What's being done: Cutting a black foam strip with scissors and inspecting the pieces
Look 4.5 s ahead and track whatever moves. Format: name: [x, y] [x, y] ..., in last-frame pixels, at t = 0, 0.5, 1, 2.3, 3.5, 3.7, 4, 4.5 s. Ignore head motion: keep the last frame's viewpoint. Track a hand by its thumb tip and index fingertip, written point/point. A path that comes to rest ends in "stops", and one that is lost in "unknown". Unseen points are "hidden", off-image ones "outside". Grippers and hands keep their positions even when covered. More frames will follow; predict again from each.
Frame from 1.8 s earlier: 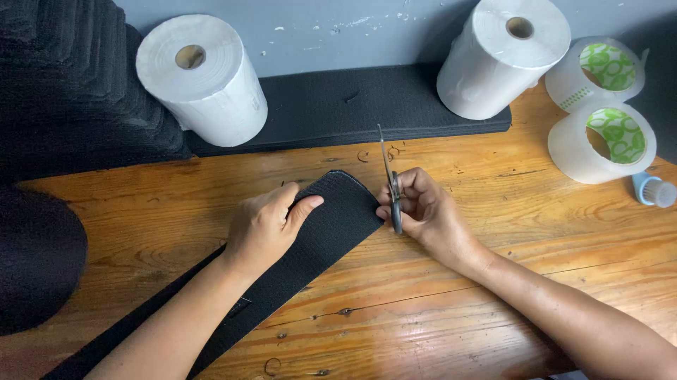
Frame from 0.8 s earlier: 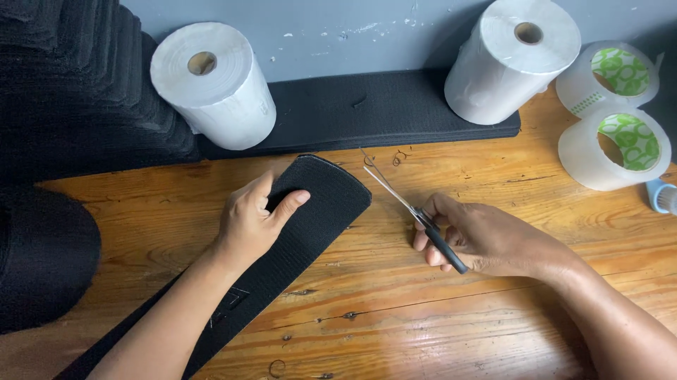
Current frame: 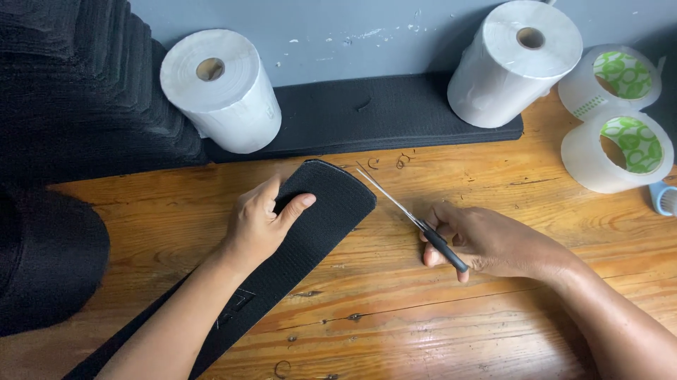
black foam strip: [275, 274] [278, 275] [277, 274] [257, 268] [275, 273] stops
black-handled scissors: [420, 224] [419, 221] [413, 207] [422, 198] [418, 228] [417, 226] [426, 215] [426, 213]
left hand: [312, 192]/[289, 204] [313, 200]/[278, 208] [311, 195]/[288, 204] [278, 176]/[279, 179] [309, 191]/[289, 198] [312, 193]/[291, 196] [317, 200]/[287, 203] [315, 196]/[287, 204]
right hand: [416, 269]/[435, 250] [430, 249]/[433, 246] [411, 239]/[422, 236] [418, 217]/[424, 224] [415, 267]/[423, 256] [416, 270]/[427, 255] [434, 245]/[440, 250] [439, 247]/[442, 247]

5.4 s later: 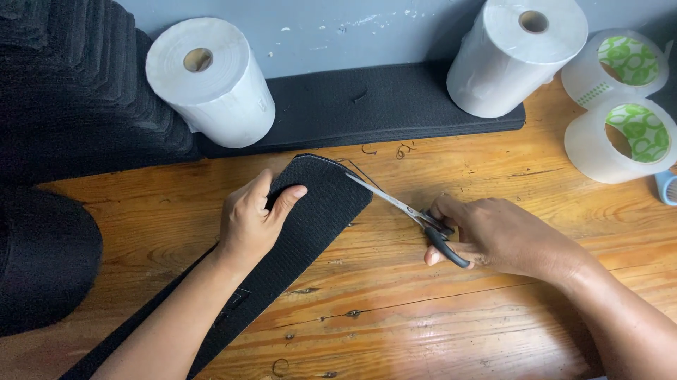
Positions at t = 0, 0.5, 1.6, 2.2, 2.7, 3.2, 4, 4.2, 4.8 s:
black-handled scissors: [415, 215] [407, 220] [399, 218] stops
left hand: [300, 191]/[270, 202] [298, 192]/[265, 205] [294, 189]/[281, 194] [298, 188]/[285, 191] [298, 189]/[284, 192] [305, 194]/[291, 194] stops
right hand: [430, 263]/[443, 238] [421, 270]/[436, 240] [405, 263]/[422, 237] [399, 262]/[424, 236] [400, 262]/[425, 235] [398, 271]/[427, 237] [399, 271]/[426, 238] [400, 272]/[427, 239] [401, 265]/[429, 240]

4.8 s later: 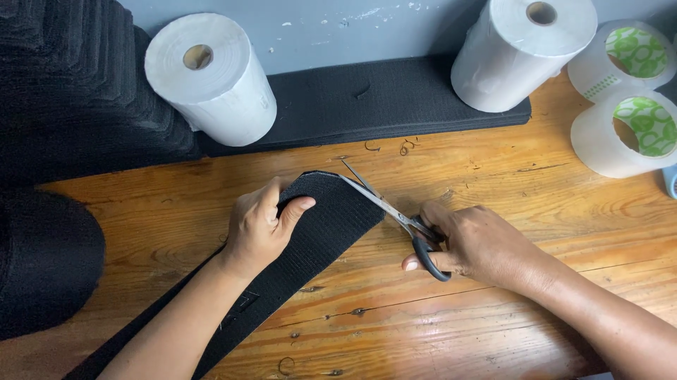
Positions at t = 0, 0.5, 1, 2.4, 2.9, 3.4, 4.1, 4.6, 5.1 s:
left hand: [309, 197]/[293, 198] [314, 200]/[295, 204] [312, 199]/[294, 205] [319, 207]/[301, 208] [320, 208]/[302, 208] [321, 212]/[305, 211] stops

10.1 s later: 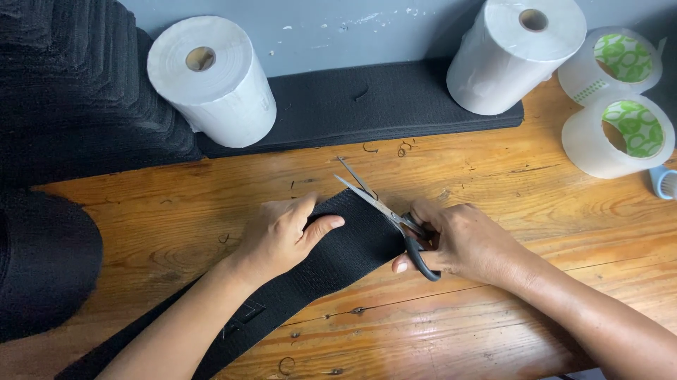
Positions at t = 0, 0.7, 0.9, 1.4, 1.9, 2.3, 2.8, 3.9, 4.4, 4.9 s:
left hand: [334, 217]/[317, 216] [340, 219]/[314, 224] [340, 219]/[315, 224] [342, 222]/[321, 220] [341, 222]/[323, 216] [342, 223]/[318, 222] [343, 222]/[323, 218] [347, 224]/[326, 220] stops

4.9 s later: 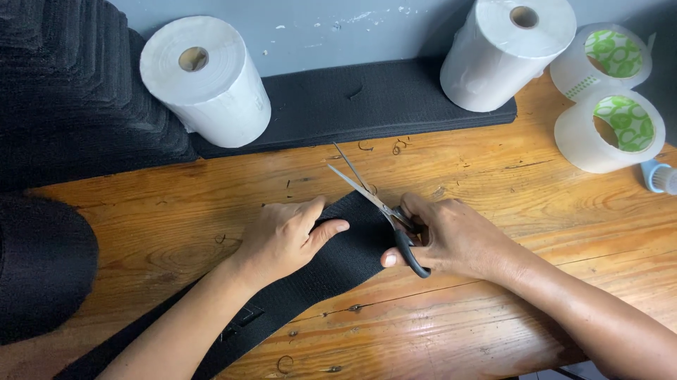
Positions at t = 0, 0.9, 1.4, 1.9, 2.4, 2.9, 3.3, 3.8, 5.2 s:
black foam strip: [279, 293] [279, 294] [281, 293] [281, 295] [283, 298] [297, 303] [294, 306] [300, 301] [300, 303]
black-handled scissors: [386, 210] [386, 211] [384, 210] [437, 176] [458, 176] [463, 171] [471, 168] stops
left hand: [345, 221]/[322, 218] [344, 223]/[324, 217] [342, 221]/[323, 218] [345, 227]/[318, 225] [345, 230]/[312, 233] [359, 241]/[327, 240] [359, 240]/[326, 237] [358, 236]/[333, 239] [353, 220]/[323, 241]
right hand: [382, 260]/[411, 233] [384, 262]/[408, 232] [382, 259]/[410, 233] [434, 217]/[444, 203] [488, 195]/[490, 167] [507, 183]/[499, 153] [434, 202]/[430, 189] [391, 226]/[398, 229] [392, 235]/[412, 239]

